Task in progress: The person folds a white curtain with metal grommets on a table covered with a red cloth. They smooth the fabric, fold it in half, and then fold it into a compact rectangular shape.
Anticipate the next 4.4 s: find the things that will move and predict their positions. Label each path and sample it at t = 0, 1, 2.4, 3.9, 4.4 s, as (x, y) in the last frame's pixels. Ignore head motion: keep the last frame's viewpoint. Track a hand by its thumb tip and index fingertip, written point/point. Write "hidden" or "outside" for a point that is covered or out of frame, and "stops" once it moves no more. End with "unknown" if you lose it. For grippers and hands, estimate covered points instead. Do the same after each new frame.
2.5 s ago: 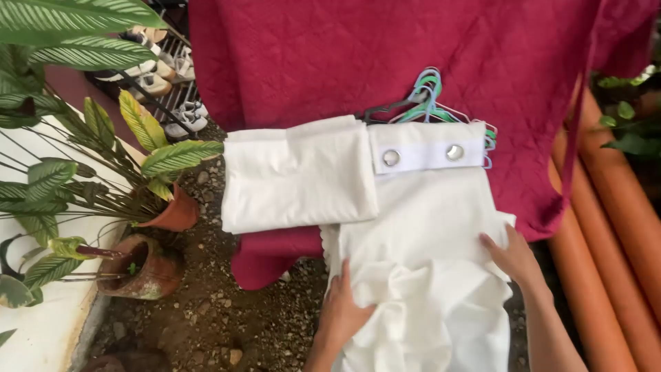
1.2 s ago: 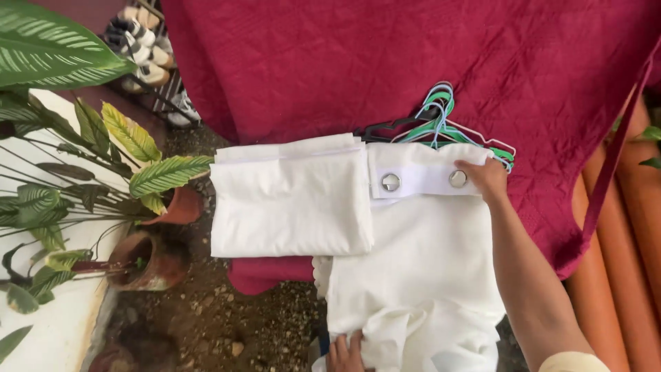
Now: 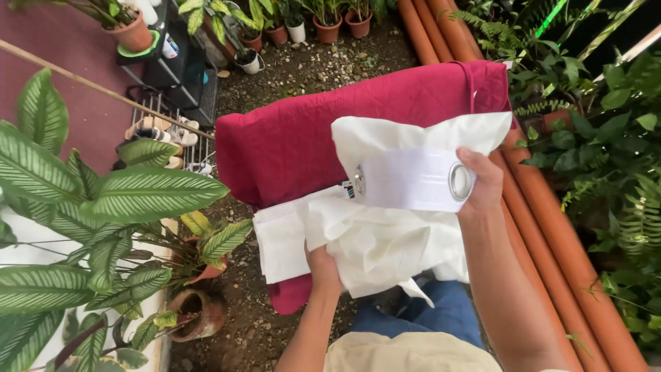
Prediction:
white curtain with metal grommets: (398, 212) (426, 205) (554, 194) (474, 298) outside
left hand: (347, 241)/(347, 234) (370, 184)/(367, 180) outside/(406, 67) (426, 276)/(346, 206) (135, 230)/(158, 172)
right hand: (460, 151)/(445, 130) (502, 136)/(486, 135) outside outside/(581, 36) outside/(551, 52)

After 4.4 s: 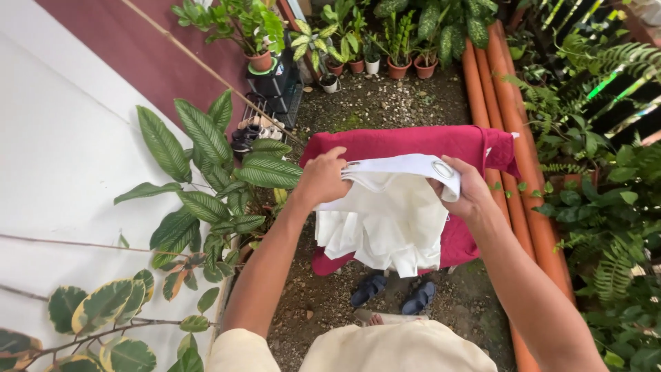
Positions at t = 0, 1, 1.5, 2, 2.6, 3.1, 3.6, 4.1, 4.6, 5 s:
white curtain with metal grommets: (386, 212) (369, 219) (380, 210) (395, 171) (402, 168) (395, 182) (390, 194) (385, 156) outside outside
left hand: (348, 181)/(346, 171) (343, 182)/(334, 183) (337, 205)/(336, 192) (288, 160)/(361, 126) (333, 136)/(316, 87) (330, 151)/(309, 98) (331, 155)/(293, 110) (300, 67)/(263, 38) unknown
right hand: (443, 158)/(436, 164) (401, 206)/(398, 182) (447, 155)/(444, 139) (514, 60)/(519, 44) (502, 70)/(624, 38) (466, 87)/(534, 75) (450, 160)/(462, 98) (462, 44)/outside unknown

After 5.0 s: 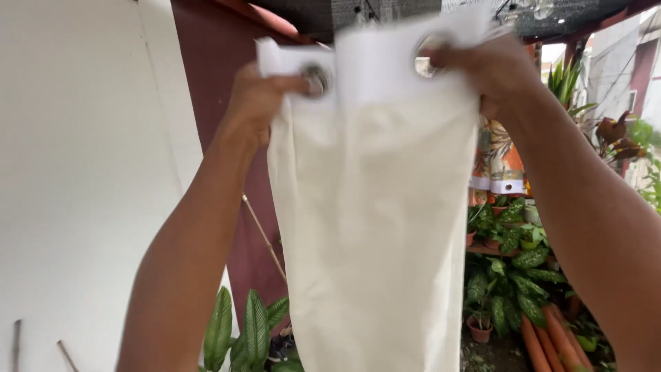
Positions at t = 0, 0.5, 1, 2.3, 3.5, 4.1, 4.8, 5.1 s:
white curtain with metal grommets: (372, 222) (352, 225) (322, 221) (312, 166) (364, 261) (369, 341) (361, 292) outside
left hand: (316, 91)/(306, 70) (271, 101)/(264, 88) (223, 79)/(201, 52) outside (285, 154)/(275, 146) (308, 256)/(295, 240) (280, 289)/(284, 271) outside
right hand: (423, 56)/(438, 46) (403, 96)/(432, 90) (375, 87)/(373, 68) unknown

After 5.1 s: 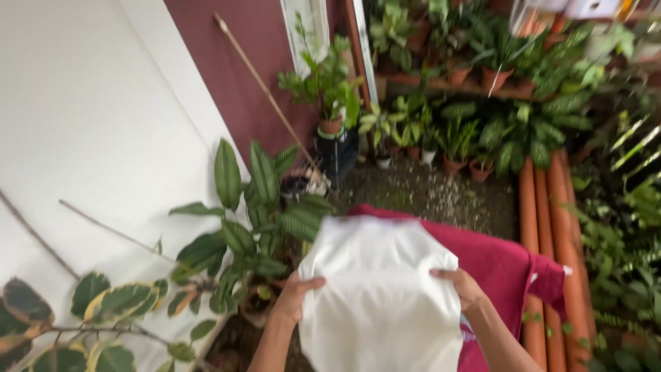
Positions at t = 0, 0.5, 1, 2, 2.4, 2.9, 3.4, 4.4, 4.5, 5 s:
white curtain with metal grommets: (380, 298) (375, 280) (389, 331) (386, 284) (398, 301) (423, 327) (420, 322) (425, 326) (431, 310) (428, 346)
left hand: (334, 279)/(323, 270) (284, 225)/(310, 225) (342, 298)/(342, 297) (331, 224)/(328, 219) (324, 225)/(328, 227) (371, 318)/(366, 290) (386, 296)/(377, 278) (367, 281)/(348, 259) (369, 291)/(355, 242) (381, 345)/(366, 287)
right hand: (425, 272)/(421, 266) (491, 217)/(437, 220) (439, 289)/(434, 295) (446, 267)/(443, 243) (467, 278)/(465, 256) (480, 275)/(480, 277) (484, 312)/(487, 293) (508, 288)/(500, 284) (530, 284)/(503, 272) (492, 322)/(491, 323)

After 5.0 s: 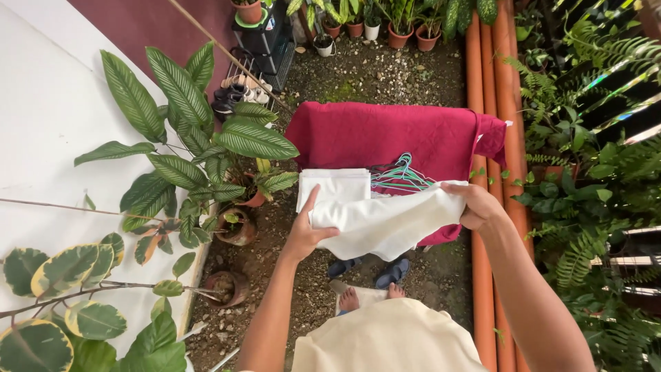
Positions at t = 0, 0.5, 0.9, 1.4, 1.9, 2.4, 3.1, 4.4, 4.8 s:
white curtain with metal grommets: (384, 222) (392, 219) (391, 230) (395, 302) (391, 316) (387, 304) (399, 298) (387, 307) (379, 308)
left hand: (340, 234)/(315, 185) (331, 236)/(314, 187) (345, 261)/(324, 217) (339, 355)/(321, 308) (326, 362)/(319, 328) (333, 343)/(306, 301) (340, 332)/(323, 304) (340, 347)/(326, 320) (334, 334)/(321, 312)
right hand: (440, 186)/(439, 187) (453, 191)/(449, 185) (456, 234)/(446, 228) (474, 338)/(461, 328) outside/(466, 354) (473, 359)/(472, 348) (466, 349)/(466, 328) (451, 346)/(446, 334) (453, 348)/(453, 334)

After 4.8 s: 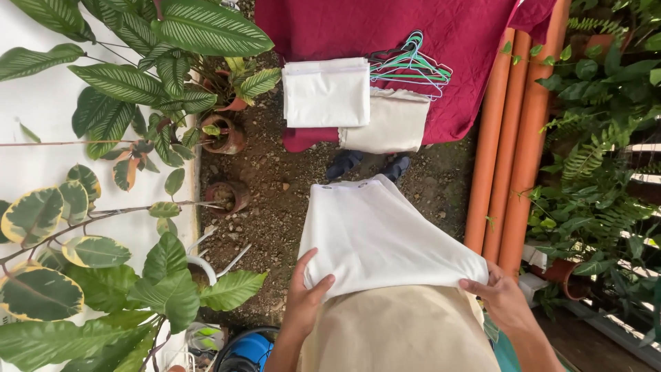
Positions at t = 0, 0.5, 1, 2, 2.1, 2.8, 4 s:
left hand: (332, 276)/(316, 249) (336, 287)/(319, 250) (341, 298)/(319, 265) (329, 298)/(302, 250) (332, 297)/(301, 254) (336, 285)/(309, 263) (341, 297)/(334, 277)
right hand: (459, 281)/(458, 262) (456, 281)/(449, 271) (458, 284)/(462, 265) (476, 279)/(481, 238) (473, 275)/(481, 240) (473, 270)/(481, 249) (469, 285)/(469, 273)

